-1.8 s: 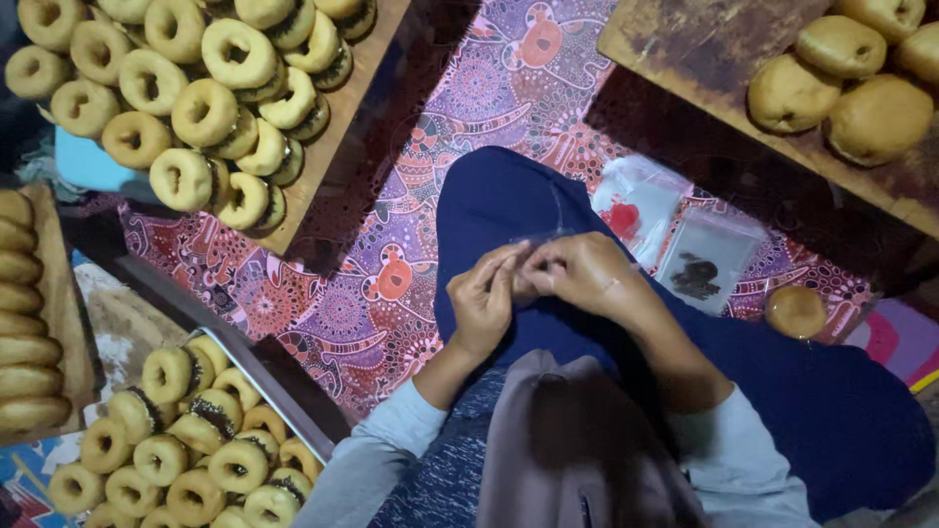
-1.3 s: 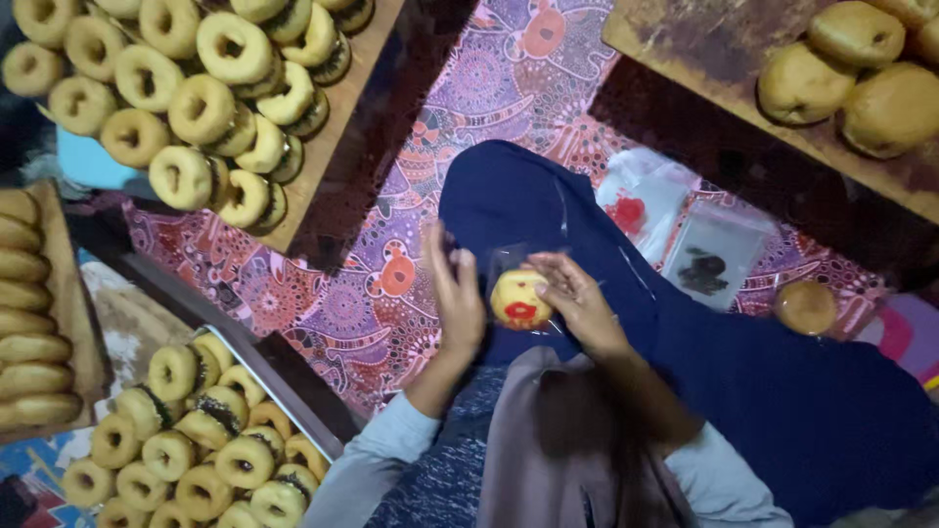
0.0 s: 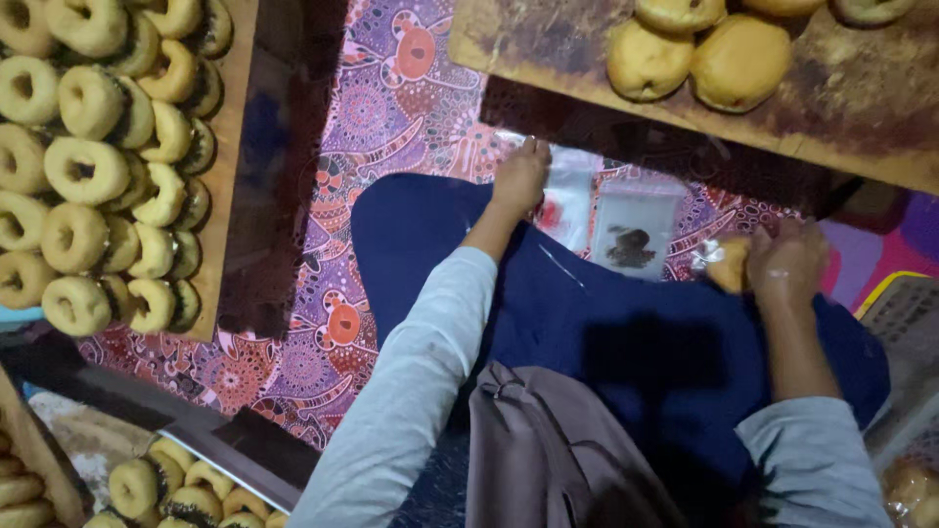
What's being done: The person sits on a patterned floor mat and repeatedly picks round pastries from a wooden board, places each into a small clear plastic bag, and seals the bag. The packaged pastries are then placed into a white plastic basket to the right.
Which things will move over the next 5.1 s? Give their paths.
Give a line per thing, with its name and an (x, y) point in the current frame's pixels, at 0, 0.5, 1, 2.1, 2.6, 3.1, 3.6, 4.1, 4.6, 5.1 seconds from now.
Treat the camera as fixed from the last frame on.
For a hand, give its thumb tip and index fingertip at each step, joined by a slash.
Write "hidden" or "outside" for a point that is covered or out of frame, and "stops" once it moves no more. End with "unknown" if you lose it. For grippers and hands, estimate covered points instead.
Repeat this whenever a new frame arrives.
round filled pastry: (741, 63) (741, 63) (741, 63) (596, 160) (553, 138) (415, 322) (411, 322) (424, 304) (426, 274) (572, 259)
clear bag with red logo: (563, 198) (550, 200) (602, 199) (591, 144) (564, 142) (405, 324) (398, 324) (417, 307) (426, 277) (573, 264)
left hand: (542, 164)/(543, 150) (533, 181)/(532, 177) (572, 178)/(575, 169) (540, 127)/(582, 94) (599, 243)/(604, 219) (370, 294)/(383, 284) (366, 321)/(372, 304) (372, 283)/(391, 277) (430, 323)/(415, 302) (539, 280)/(535, 272)
right hand: (756, 227)/(766, 223) (574, 187)/(572, 181) (637, 203)/(633, 173) (590, 203)/(655, 142) (573, 186)/(602, 124) (403, 314)/(408, 304) (470, 256)/(461, 231) (436, 272)/(419, 268) (459, 262)/(468, 275) (586, 267)/(591, 249)

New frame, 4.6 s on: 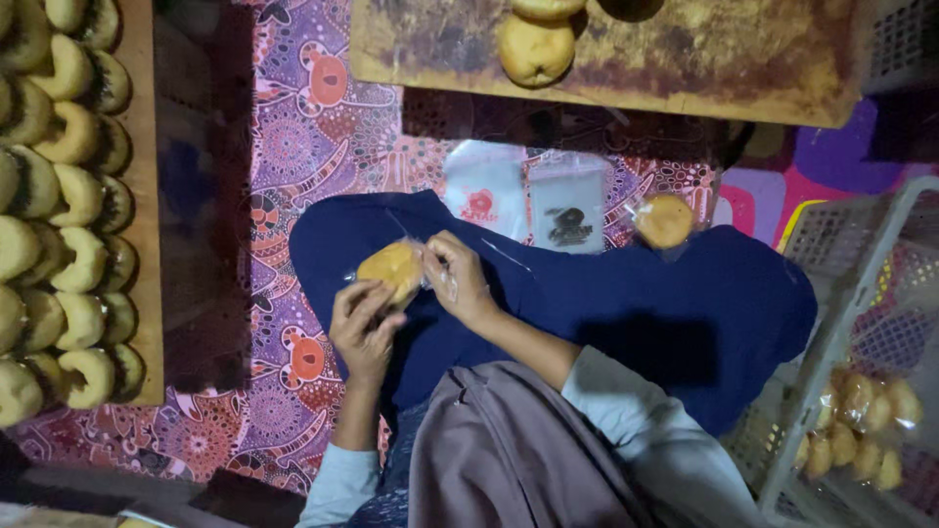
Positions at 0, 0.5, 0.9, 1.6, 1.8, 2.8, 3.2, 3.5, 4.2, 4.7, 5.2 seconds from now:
bagged round pastry: (665, 220) (665, 220) (674, 208) (926, 347) hidden hidden hidden hidden hidden hidden hidden
round filled pastry: (390, 271) (539, 235) (673, 210) (935, 352) hidden hidden hidden hidden hidden hidden hidden
round filled pastry: outside outside outside outside outside outside outside outside (526, 83) (414, 186) (352, 357)
clear bag with red logo: (390, 271) (531, 238) (670, 213) (930, 342) hidden hidden hidden hidden hidden hidden hidden
clear bag with red logo: hidden hidden hidden hidden hidden (532, 163) (599, 90) (506, 43) (513, 28) (366, 191) (272, 402)
left hand: (401, 315)/(383, 298) (502, 258)/(496, 251) (666, 199)/(640, 196) (804, 313)/(831, 265) (616, 203)/(619, 186) (518, 177)/(493, 130) (555, 183)/(547, 154) (497, 74)/(481, 47) (476, 83)/(502, 51) (470, 259)/(460, 231) (353, 310)/(352, 296)
right hand: (419, 251)/(431, 263) (544, 240)/(546, 223) (684, 205)/(707, 191) (820, 337)/(833, 317) (814, 355)/(830, 340) (534, 172)/(531, 160) (555, 158)/(565, 102) (596, 59)/(615, 58) (510, 119)/(556, 51) (443, 216)/(441, 157) (351, 318)/(330, 298)

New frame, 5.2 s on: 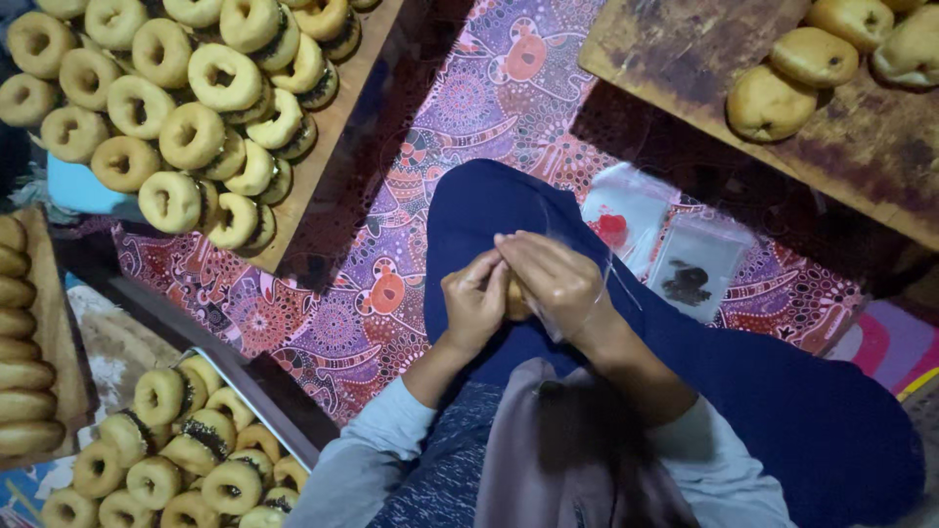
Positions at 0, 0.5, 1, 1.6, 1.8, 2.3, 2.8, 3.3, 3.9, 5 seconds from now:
round filled pastry: (516, 296) (526, 285) (507, 265) (499, 241) (571, 239) (752, 301) stops
round filled pastry: (913, 50) (913, 50) (913, 50) (913, 50) (913, 50) (913, 50) (913, 50) (913, 50) (913, 74) (762, 123)
clear bag with red logo: (525, 293) (531, 282) (512, 257) (502, 240) (572, 236) (752, 301) stops
clear bag with red logo: hidden hidden hidden hidden hidden (650, 211) (665, 220) (833, 150) (842, 52) (814, 94)
left hand: (502, 259)/(507, 247) (513, 257)/(517, 241) (492, 254)/(491, 236) (468, 247)/(472, 260) (562, 248)/(554, 253) (631, 201)/(635, 196) (635, 212)/(638, 210) (729, 146)/(735, 117) (759, 68)/(758, 24) (745, 251)/(761, 209)
right hand: (517, 264)/(513, 238) (535, 262)/(533, 238) (539, 279)/(535, 246) (541, 242)/(544, 250) (605, 238)/(610, 230) (743, 223)/(769, 217) (687, 198)/(707, 204) (781, 194)/(793, 174) (868, 108)/outside (747, 172)/(797, 120)

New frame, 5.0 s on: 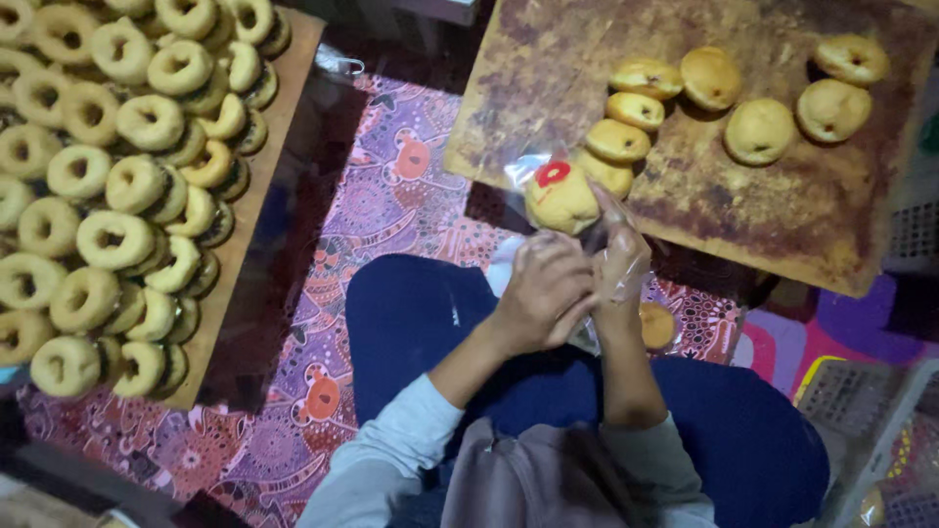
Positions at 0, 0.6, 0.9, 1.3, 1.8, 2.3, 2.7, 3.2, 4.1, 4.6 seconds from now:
round filled pastry: (562, 198) (384, 373) (390, 374) (410, 346) (407, 333) (582, 299) (696, 351) stops
round filled pastry: (833, 110) (833, 110) (833, 110) (833, 110) (833, 110) (833, 110) (833, 110) (833, 110) (814, 106) (564, 187)
clear bag with red logo: (555, 191) (398, 362) (398, 370) (418, 337) (410, 332) (582, 299) (696, 351) stops
clear bag with red logo: hidden hidden hidden hidden hidden (521, 276) (536, 272) (555, 266) (524, 198) (554, 187)
left hand: (590, 303)/(585, 267) (361, 344)/(368, 338) (376, 356)/(378, 345) (376, 371)/(378, 358) (365, 353)/(375, 356) (529, 302)/(527, 285) (533, 275)/(538, 265) (544, 239)/(538, 213) (488, 174)/(515, 172) (541, 210)/(559, 182)
right hand: (575, 233)/(596, 186) (390, 377)/(388, 369) (383, 347)/(363, 324) (439, 385)/(438, 334) (440, 323)/(438, 329) (597, 292)/(597, 295) (629, 280)/(660, 255) (574, 273)/(581, 247) (780, 117)/(830, 119) (555, 226)/(601, 178)

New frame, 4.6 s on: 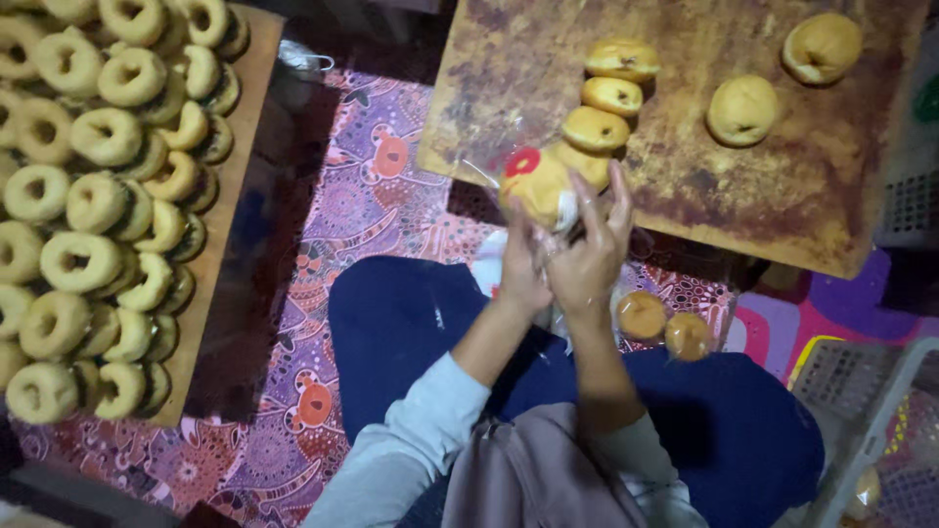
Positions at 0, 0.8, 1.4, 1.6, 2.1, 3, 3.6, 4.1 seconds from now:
round filled pastry: (641, 314) (641, 314) (641, 314) (641, 314) (641, 314) (624, 310) (697, 368) hidden
round filled pastry: (537, 186) (306, 445) (303, 421) (352, 420) (335, 382) (663, 341) (742, 393) hidden
clear bag with red logo: (641, 314) (641, 314) (641, 314) (641, 314) (641, 314) (624, 310) (697, 368) hidden
clear bag with red logo: (528, 183) (371, 383) (381, 353) (398, 380) (364, 355) (650, 337) (693, 375) hidden
left hand: (515, 209)/(535, 177) (346, 360)/(354, 351) (342, 392)/(347, 380) (335, 373)/(336, 355) (327, 385)/(339, 392) (629, 310)/(615, 303) (672, 336)/(680, 331) (560, 294)/(554, 277)
right hand: (531, 225)/(576, 174) (368, 390)/(371, 384) (422, 370)/(421, 332) (415, 373)/(404, 350) (407, 348)/(411, 353) (652, 330)/(679, 318) (724, 387)/(736, 339) (752, 427)/(780, 400)

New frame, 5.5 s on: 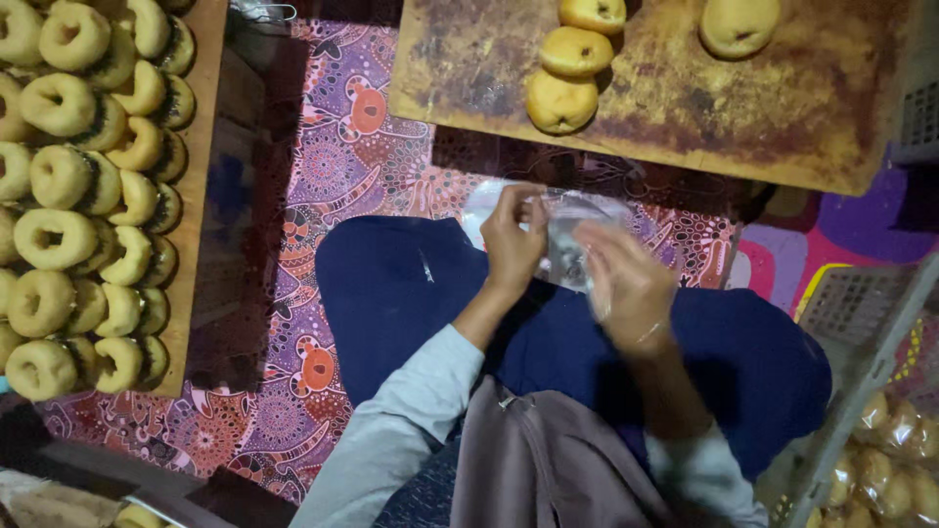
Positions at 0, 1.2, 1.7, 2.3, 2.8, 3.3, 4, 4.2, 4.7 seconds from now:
round filled pastry: (562, 100) (463, 166) (377, 292) (353, 366) (373, 342) (378, 328) (464, 282) (620, 236) (669, 264)
clear bag with brown logo: (565, 242) (453, 164) (375, 301) (349, 366) (368, 334) (375, 323) (461, 281) (615, 236) (669, 264)
left hand: (549, 202)/(543, 187) (465, 202)/(419, 173) (385, 315)/(381, 302) (341, 337)/(347, 325) (325, 321)/(350, 309) (353, 318)/(352, 302) (452, 304)/(444, 307) (567, 244)/(559, 227) (578, 247)/(570, 227)
right hand: (590, 244)/(587, 212) (458, 208)/(485, 144) (400, 300)/(386, 268) (351, 312)/(327, 292) (409, 316)/(396, 300) (408, 279)/(403, 292) (493, 269)/(491, 259) (634, 219)/(628, 221) (588, 220)/(591, 223)

